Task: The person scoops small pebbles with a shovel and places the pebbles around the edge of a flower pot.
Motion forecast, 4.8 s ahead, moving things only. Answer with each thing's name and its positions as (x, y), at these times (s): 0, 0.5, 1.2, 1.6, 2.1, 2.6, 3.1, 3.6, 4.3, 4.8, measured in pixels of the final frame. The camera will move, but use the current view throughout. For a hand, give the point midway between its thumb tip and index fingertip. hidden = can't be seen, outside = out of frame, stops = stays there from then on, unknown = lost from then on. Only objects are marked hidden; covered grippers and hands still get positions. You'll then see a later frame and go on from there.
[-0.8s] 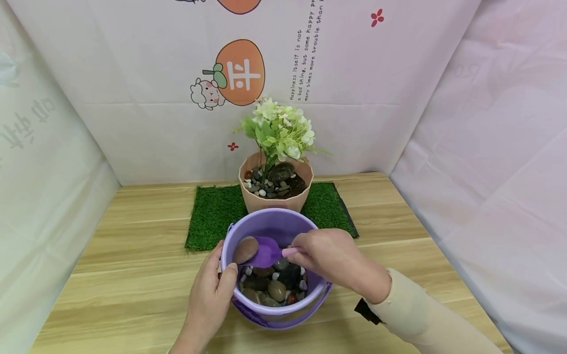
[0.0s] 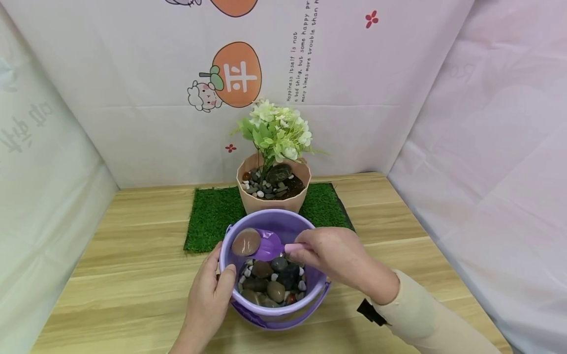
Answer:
purple toy shovel with pink handle: (270, 246) (281, 232) (301, 202) (313, 191) (321, 182) (323, 177) (323, 174) (321, 167) (318, 171) (313, 176)
reddish-brown oval pebble: (246, 242) (256, 225) (281, 193) (296, 182) (304, 175) (307, 171) (307, 169) (292, 172) stops
right hand: (301, 255) (310, 243) (328, 214) (338, 201) (343, 189) (343, 185) (343, 182) (344, 176) (342, 180) (342, 188)

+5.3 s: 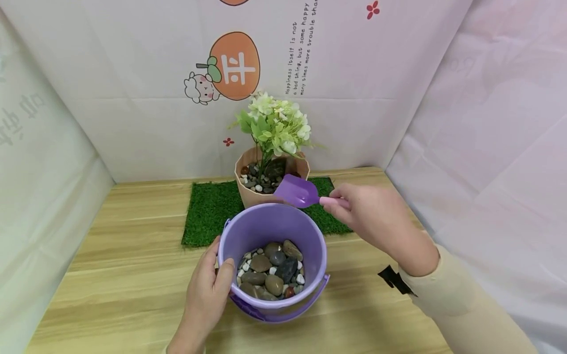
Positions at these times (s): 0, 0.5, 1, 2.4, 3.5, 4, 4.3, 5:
purple toy shovel with pink handle: (299, 192) (281, 231) (277, 256) (257, 263) (262, 262) (261, 262) (256, 265) (256, 258)
olive-gray oblong pebble: (253, 278) (253, 278) (253, 278) hidden (241, 270) (241, 270) (239, 269) (237, 261)
right hand: (335, 206) (319, 228) (307, 248) (290, 256) (292, 255) (290, 256) (284, 262) (285, 255)

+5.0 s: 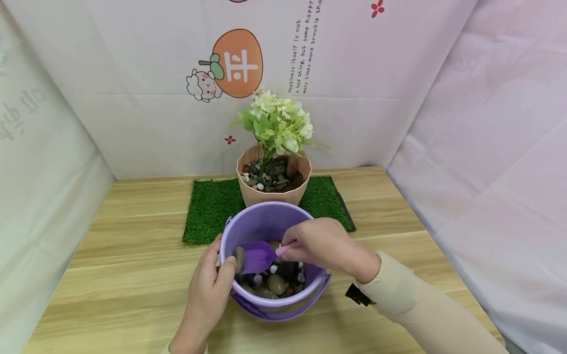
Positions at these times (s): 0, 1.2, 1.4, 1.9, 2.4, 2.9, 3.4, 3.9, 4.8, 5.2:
purple toy shovel with pink handle: (258, 257) (260, 247) (261, 246) (275, 226) (296, 192) (306, 181) (307, 180) (307, 177) (304, 170) (303, 170)
olive-gray oblong pebble: (238, 260) (238, 249) (239, 246) (254, 223) (276, 188) (289, 175) (293, 171) (296, 166) hidden hidden
right hand: (287, 253) (292, 249) (293, 248) (306, 229) (326, 198) (334, 189) stops

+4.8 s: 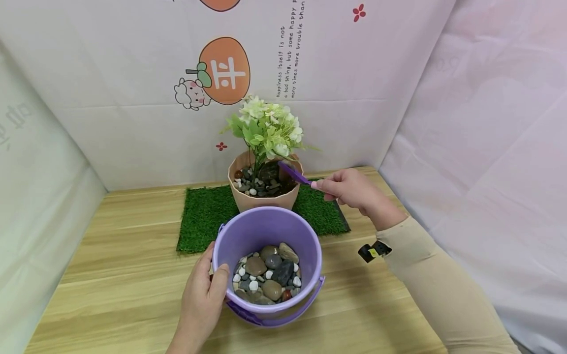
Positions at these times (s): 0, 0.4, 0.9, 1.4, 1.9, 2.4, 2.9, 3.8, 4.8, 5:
purple toy shovel with pink handle: (294, 173) (294, 173) (295, 170) (297, 170) (297, 170) (298, 170) (298, 171) (287, 181) (284, 238) (287, 239)
right hand: (323, 191) (323, 188) (322, 185) (327, 186) (327, 181) (328, 178) (328, 177) (325, 196) (314, 228) (313, 229)

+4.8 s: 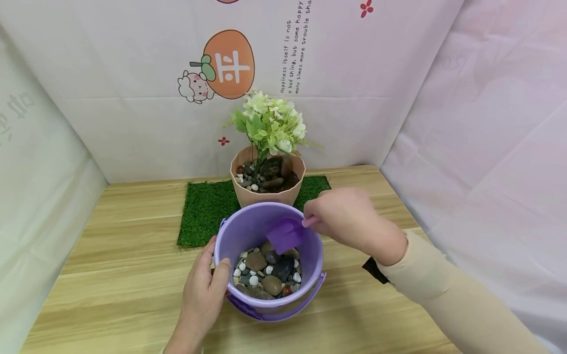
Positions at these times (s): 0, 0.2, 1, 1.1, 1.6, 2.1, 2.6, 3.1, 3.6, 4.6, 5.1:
purple toy shovel with pink handle: (286, 235) (289, 236) (291, 239) (291, 240) (287, 243) (288, 246) (285, 247) (276, 256) (268, 257) (260, 262) (256, 262)
dark gray pebble: (283, 268) (283, 268) (283, 268) (283, 268) (283, 268) (280, 268) (276, 267) (266, 266) (252, 268) (243, 271) (239, 270)
right hand: (316, 225) (315, 226) (315, 226) (315, 226) (310, 230) (311, 231) (308, 237) (300, 244) (292, 246) (285, 252) (283, 252)

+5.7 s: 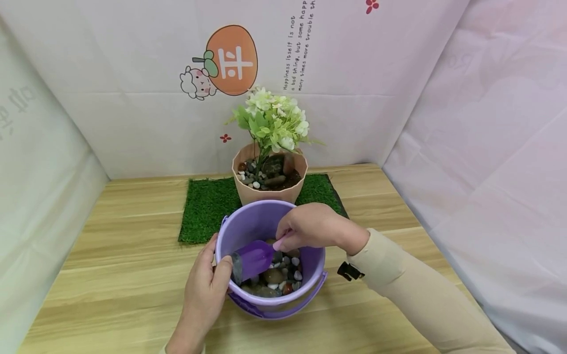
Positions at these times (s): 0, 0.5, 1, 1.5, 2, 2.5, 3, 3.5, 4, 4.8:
purple toy shovel with pink handle: (255, 258) (257, 250) (259, 244) (267, 236) (281, 215) (305, 186) (319, 174) (324, 172) stops
dark gray pebble: (236, 267) (237, 257) (239, 248) (247, 240) (260, 214) (287, 182) (303, 169) (308, 168) stops
right hand: (284, 247) (287, 245) (289, 240) (296, 234) (309, 218) (332, 193) (344, 181) (347, 179) stops

